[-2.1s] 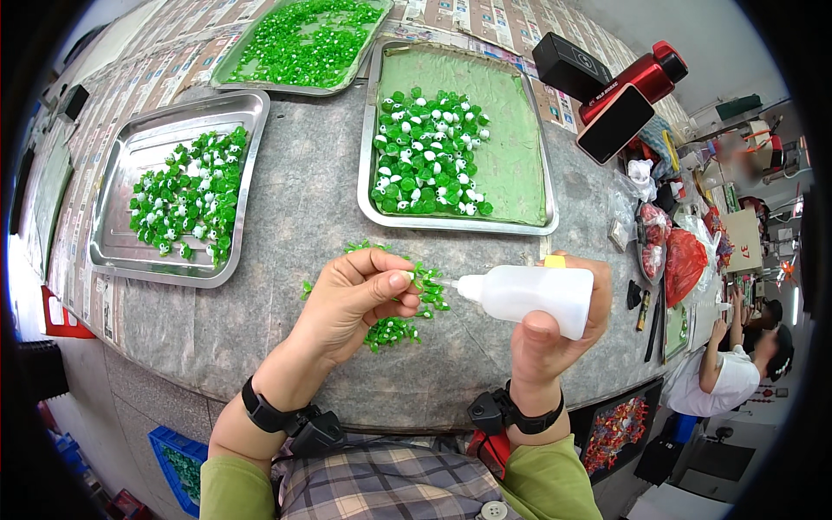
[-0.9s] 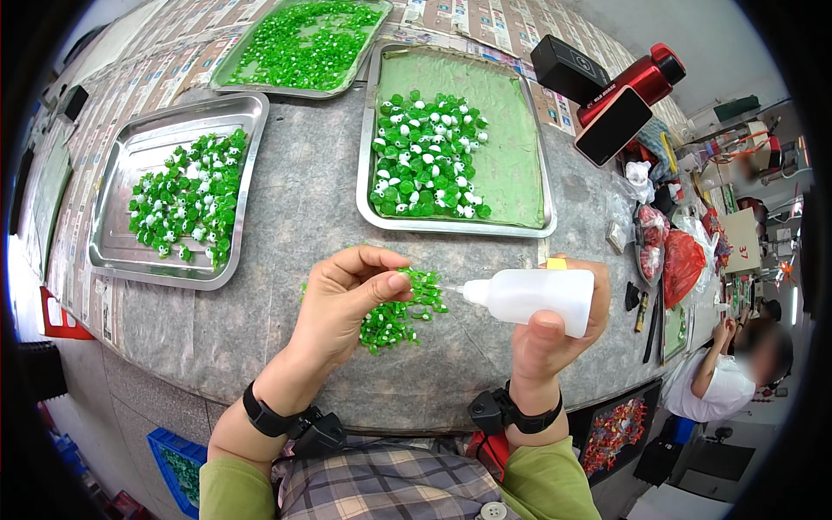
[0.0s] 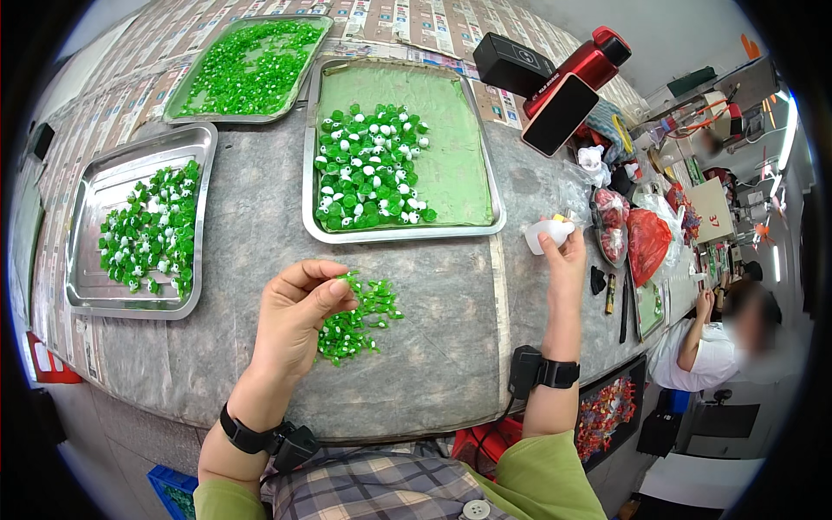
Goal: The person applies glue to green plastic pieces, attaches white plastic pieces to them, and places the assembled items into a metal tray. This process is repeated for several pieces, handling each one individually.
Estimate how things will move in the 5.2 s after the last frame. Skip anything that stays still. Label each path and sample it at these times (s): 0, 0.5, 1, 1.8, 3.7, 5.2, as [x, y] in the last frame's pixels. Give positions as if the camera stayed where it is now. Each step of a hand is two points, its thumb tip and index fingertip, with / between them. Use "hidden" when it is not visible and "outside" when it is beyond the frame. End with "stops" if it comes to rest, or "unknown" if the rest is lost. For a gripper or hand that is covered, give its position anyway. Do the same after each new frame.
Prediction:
small green plastic sprig with white tip: [348, 277] [354, 283] [360, 290] [370, 298] [376, 305] hidden
white and green plastic panda figure: hidden [430, 214] [390, 273] [376, 289] [386, 302] hidden
right hand: [544, 233]/[556, 218] [449, 217]/[460, 194] [413, 267]/[402, 240] [392, 289]/[381, 272] [394, 306]/[383, 287] [418, 282]/[416, 272]

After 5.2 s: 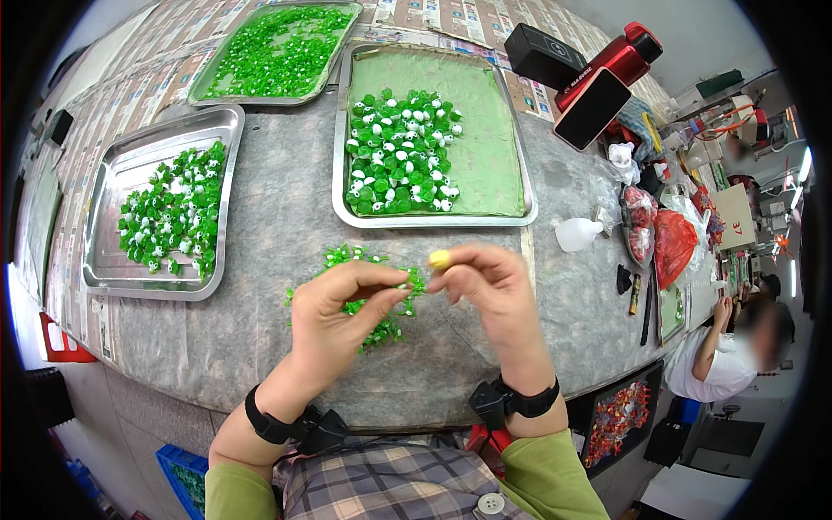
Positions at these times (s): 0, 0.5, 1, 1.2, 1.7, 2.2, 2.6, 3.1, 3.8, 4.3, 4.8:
translucent white glue bottle: [576, 234] [580, 235] [574, 245] [526, 272] [501, 283] [510, 276] [519, 284] [506, 280] [579, 247] stops
small green plastic sprig with white tip: [410, 282] [342, 239] [372, 256] [378, 264] [384, 267] [385, 266] [384, 267] [382, 266] [378, 261] stops
left hand: [400, 298]/[400, 277] [337, 243]/[340, 231] [354, 261]/[362, 248] [364, 267]/[370, 258] [371, 269]/[379, 261] [369, 268]/[379, 265] [373, 269]/[376, 260] [374, 270]/[373, 256] [369, 265]/[368, 252] unknown
right hand: [452, 272]/[450, 262] [572, 239]/[588, 226] [582, 270]/[583, 223] [536, 303]/[557, 238] [492, 315]/[533, 251] [509, 303]/[546, 242] [523, 308]/[553, 249] [505, 299]/[537, 250] [584, 246]/[603, 229] [421, 182]/[423, 171] [503, 183]/[501, 175]

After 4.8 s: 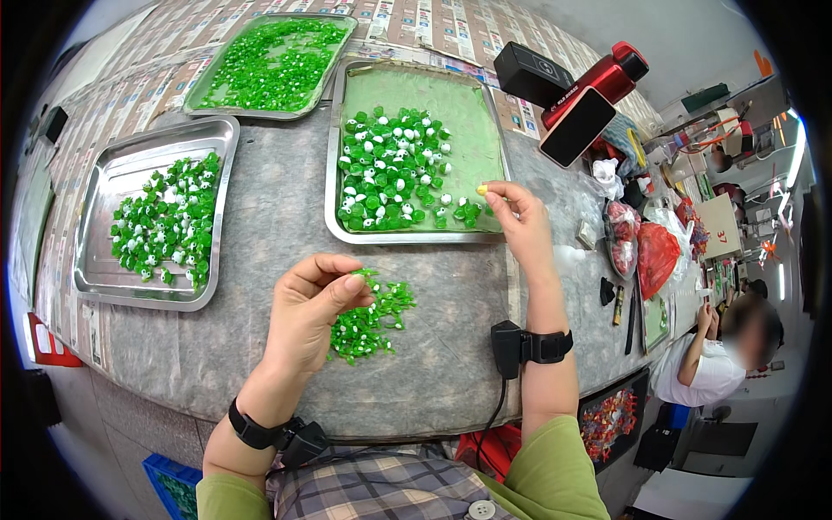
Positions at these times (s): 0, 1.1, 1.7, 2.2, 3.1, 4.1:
small green plastic sprig with white tip: [365, 274] [376, 284] [379, 286] [386, 288] [389, 296] hidden
white and green plastic panda figure: hidden [415, 276] [396, 289] [400, 288] [399, 293] hidden
left hand: [353, 278]/[354, 267] [363, 286]/[366, 275] [366, 286]/[371, 276] [377, 292]/[377, 283] [381, 300]/[377, 292] [404, 324]/[416, 307]
right hand: [487, 200]/[486, 193] [426, 280]/[421, 256] [409, 296]/[405, 275] [412, 297]/[408, 272] [412, 294]/[399, 278] [423, 316]/[424, 307]

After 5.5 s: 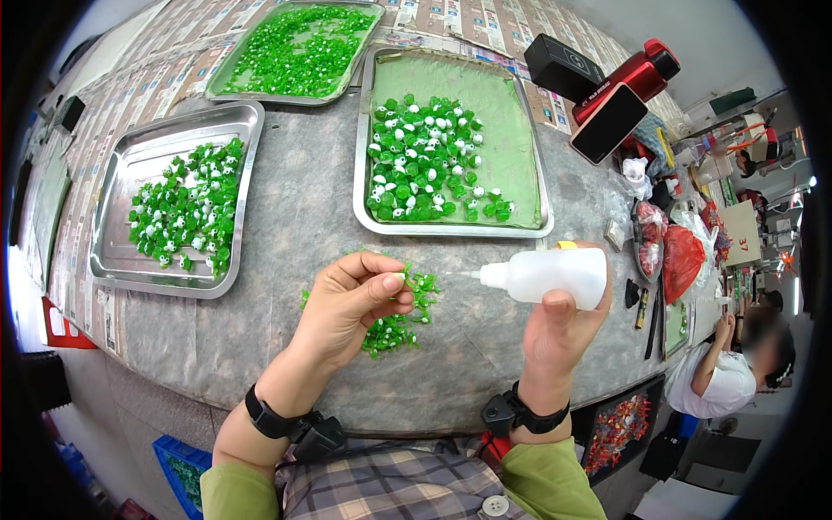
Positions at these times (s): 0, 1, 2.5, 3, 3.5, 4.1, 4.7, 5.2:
translucent white glue bottle: [551, 277] [526, 300] [527, 292] [611, 241] [601, 256] stops
white and green plastic panda figure: hidden hidden hidden hidden hidden [470, 262] [434, 281] [436, 281]
right hand: [559, 301]/[571, 247] [521, 334]/[548, 275] [530, 318]/[550, 267] [601, 246]/[611, 231] [546, 217]/[553, 192] [484, 265]/[474, 234] [442, 289]/[435, 268] [445, 293]/[444, 267]

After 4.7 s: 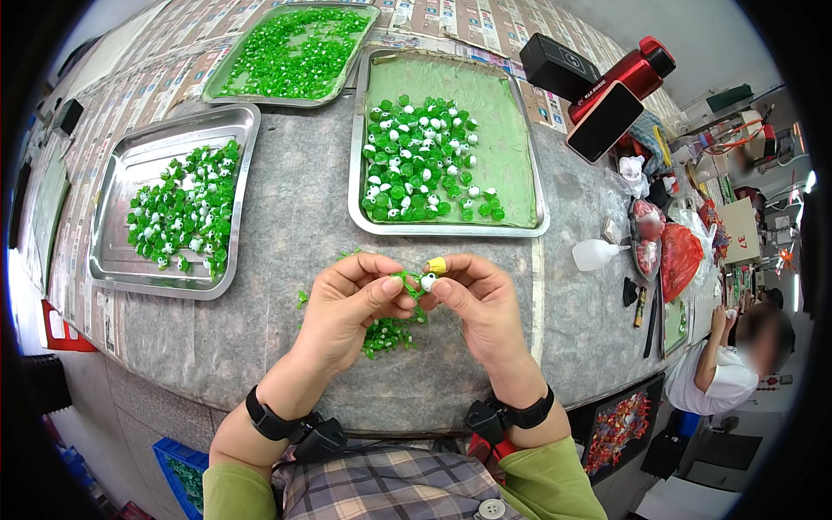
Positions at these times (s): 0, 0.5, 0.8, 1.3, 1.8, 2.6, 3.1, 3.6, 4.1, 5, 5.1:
translucent white glue bottle: [594, 255] [594, 255] [594, 255] [594, 255] [594, 255] [594, 255] [595, 250] [550, 289] [523, 305] [542, 300] [528, 301]
small green plastic sprig with white tip: [403, 278] [413, 280] [414, 290] [419, 302] [207, 202] hidden hidden hidden hidden hidden hidden
white and green plastic panda figure: [429, 281] [431, 280] [426, 287] [428, 298] [203, 193] hidden hidden hidden hidden hidden hidden
small green plastic sprig with white tip: hidden hidden hidden hidden hidden [414, 290] [397, 270] [403, 282] stops
left hand: [391, 280]/[396, 269] [402, 288]/[403, 275] [406, 296]/[406, 285] [414, 308]/[410, 298] [206, 215]/[224, 200] [403, 297]/[414, 283] [383, 272]/[393, 258] [393, 283]/[398, 275] [393, 280]/[400, 273] [393, 279]/[397, 273] [394, 281]/[396, 268]
right hand: [437, 288]/[430, 268] [440, 292]/[439, 267] [434, 300]/[433, 275] [437, 301]/[425, 282] [447, 292]/[453, 282] [518, 270]/[525, 256] [585, 252]/[596, 240] [549, 320]/[579, 257] [505, 343]/[547, 273] [552, 327]/[565, 272] [532, 328]/[551, 272]

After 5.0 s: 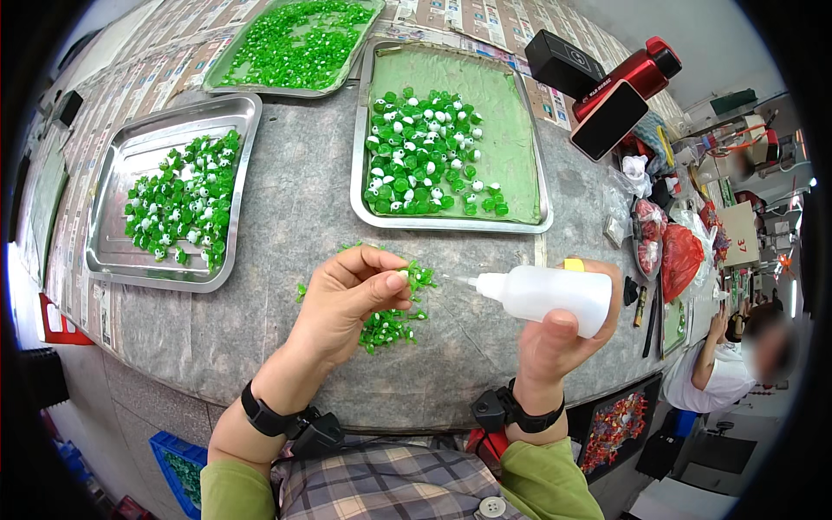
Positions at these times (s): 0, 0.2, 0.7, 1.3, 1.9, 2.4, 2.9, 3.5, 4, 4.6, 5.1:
translucent white glue bottle: [551, 296] [536, 298] [580, 270] [595, 246] stops
small green plastic sprig with white tip: [406, 273] [404, 272] [404, 268] [400, 263] [406, 280] [410, 283] [409, 285] [413, 276] [418, 293] [286, 209] hidden
white and green plastic panda figure: hidden hidden hidden hidden [483, 249] [427, 276] [424, 277] [427, 279] [428, 291] [290, 198] hidden
left hand: [396, 273]/[400, 268] [397, 276]/[399, 262] [398, 273]/[400, 258] [389, 269]/[391, 254] [396, 282]/[402, 270] [400, 283]/[408, 272] [402, 285]/[408, 273] [402, 280]/[405, 269] [411, 298]/[409, 286] [290, 224]/[298, 212] [332, 238]/[344, 218]
right hand: [561, 325]/[572, 269] [541, 325]/[557, 269] [583, 278]/[599, 248] [613, 235]/[639, 226] [496, 245]/[509, 222] [443, 278]/[432, 262] [436, 289]/[432, 263] [440, 289]/[435, 267] [443, 292]/[425, 270] [456, 270]/[454, 261] [444, 288]/[452, 279]

